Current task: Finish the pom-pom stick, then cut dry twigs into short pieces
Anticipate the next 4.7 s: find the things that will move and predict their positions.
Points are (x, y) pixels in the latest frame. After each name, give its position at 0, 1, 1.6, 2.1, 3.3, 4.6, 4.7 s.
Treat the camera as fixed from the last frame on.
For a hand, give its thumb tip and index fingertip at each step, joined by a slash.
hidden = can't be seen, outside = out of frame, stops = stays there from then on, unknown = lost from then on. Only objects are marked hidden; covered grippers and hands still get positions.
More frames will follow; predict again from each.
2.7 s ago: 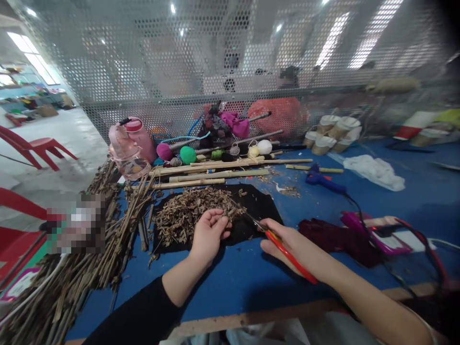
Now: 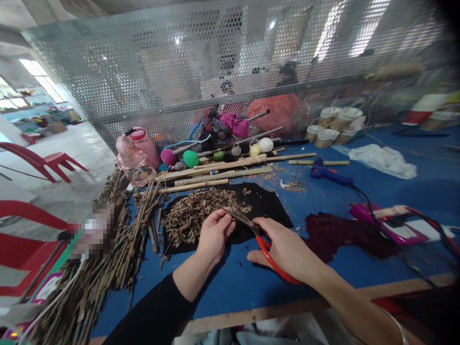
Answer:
red and yellow scissors: (262, 242) (271, 231) (259, 236) stops
left hand: (234, 213)/(230, 211) (234, 204)/(229, 206) (230, 208)/(226, 202) (230, 207)/(225, 206) (229, 208)/(225, 210) (225, 208)/(223, 201) (225, 208)/(221, 203)
right hand: (251, 253)/(251, 225) (253, 227)/(262, 230) (247, 241)/(247, 213) (246, 241)/(245, 214) (246, 241)/(245, 215) (245, 234)/(248, 224) (246, 237)/(247, 221)

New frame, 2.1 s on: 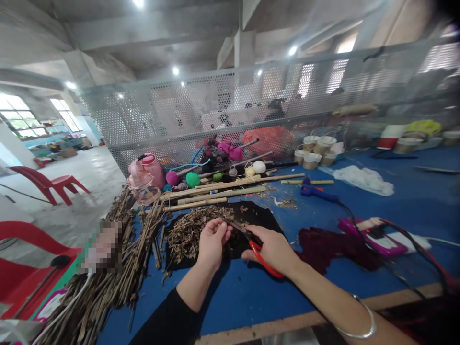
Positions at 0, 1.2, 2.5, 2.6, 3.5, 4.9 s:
right hand: (243, 254)/(242, 229) (244, 255)/(242, 229) (242, 247)/(245, 239) (243, 250)/(244, 235) (243, 247)/(245, 242) (245, 247)/(248, 239)

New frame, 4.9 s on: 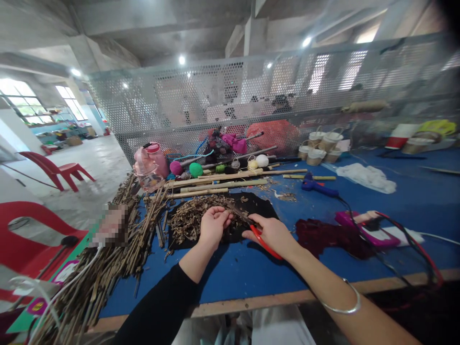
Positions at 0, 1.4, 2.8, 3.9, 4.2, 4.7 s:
red and yellow scissors: (256, 233) (257, 227) (251, 231) (253, 233) (253, 232) (258, 222)
left hand: (229, 211)/(224, 211) (234, 207)/(229, 211) (230, 209)/(225, 210) (229, 209)/(223, 210) (228, 209)/(220, 208) (212, 201)/(207, 200)
right hand: (243, 232)/(247, 226) (244, 236)/(241, 213) (240, 239)/(239, 217) (240, 238)/(238, 218) (240, 235)/(241, 225) (244, 224)/(247, 210)

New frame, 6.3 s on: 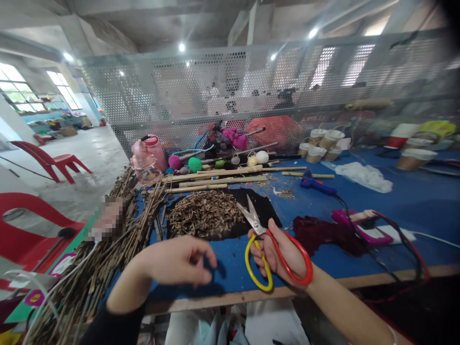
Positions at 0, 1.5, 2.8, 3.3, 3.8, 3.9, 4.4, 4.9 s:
red and yellow scissors: (265, 240) (284, 224) (268, 208) (268, 209) (276, 210) (275, 218) (267, 228) (267, 232)
short dry twig: hidden hidden hidden hidden (231, 199) (229, 202) (232, 210) (233, 212)
left hand: (213, 281)/(217, 272) (242, 213)/(246, 208) (230, 210)/(234, 206) (234, 212)/(233, 210) (231, 198)/(230, 202) (230, 201)/(228, 204) (230, 210)/(232, 210) (230, 209)/(227, 208)
right hand: (266, 219)/(248, 233) (282, 204)/(268, 223) (264, 209)/(264, 202) (266, 209)/(266, 203) (265, 200)/(259, 209) (261, 210)/(258, 221) (249, 224)/(265, 236) (251, 230)/(258, 240)

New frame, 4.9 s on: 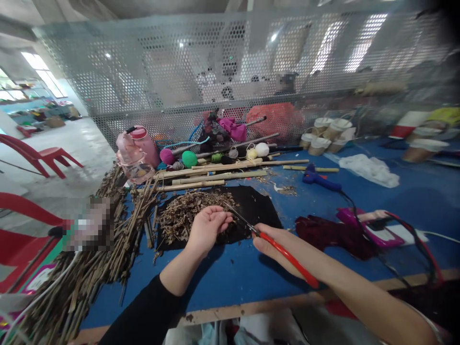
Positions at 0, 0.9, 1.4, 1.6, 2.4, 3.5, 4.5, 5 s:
red and yellow scissors: (269, 241) (267, 243) (265, 249) (264, 247) (285, 242) (265, 232) (293, 239) (290, 236)
left hand: (227, 212)/(223, 211) (229, 214)/(225, 213) (228, 211)/(216, 207) (229, 214)/(218, 209) (223, 211)/(217, 203) (219, 214)/(227, 209) (235, 232)/(235, 216) (234, 217)/(234, 213)
right hand: (250, 239)/(259, 247) (247, 241)/(258, 253) (251, 253)/(253, 254) (248, 248)/(252, 254) (269, 234)/(281, 249) (244, 219)/(256, 238) (278, 219)/(275, 243) (276, 217)/(273, 237)

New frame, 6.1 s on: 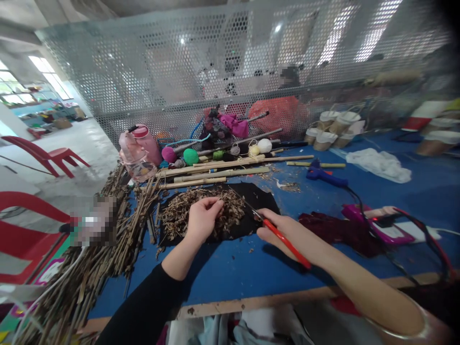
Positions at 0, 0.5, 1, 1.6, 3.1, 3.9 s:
red and yellow scissors: (272, 228) (264, 233) (262, 233) (258, 240) (258, 242) (279, 237)
short dry twig: (222, 201) (229, 209) (226, 205) (227, 211) (226, 216) hidden
left hand: (223, 202)/(223, 201) (232, 209)/(222, 210) (228, 206)/(224, 205) (231, 210)/(219, 209) (230, 215)/(216, 201) (225, 199)/(224, 191)
right hand: (254, 230)/(256, 223) (245, 235)/(247, 225) (247, 238)/(249, 224) (241, 240)/(244, 229) (245, 245)/(246, 228) (260, 233)/(270, 244)

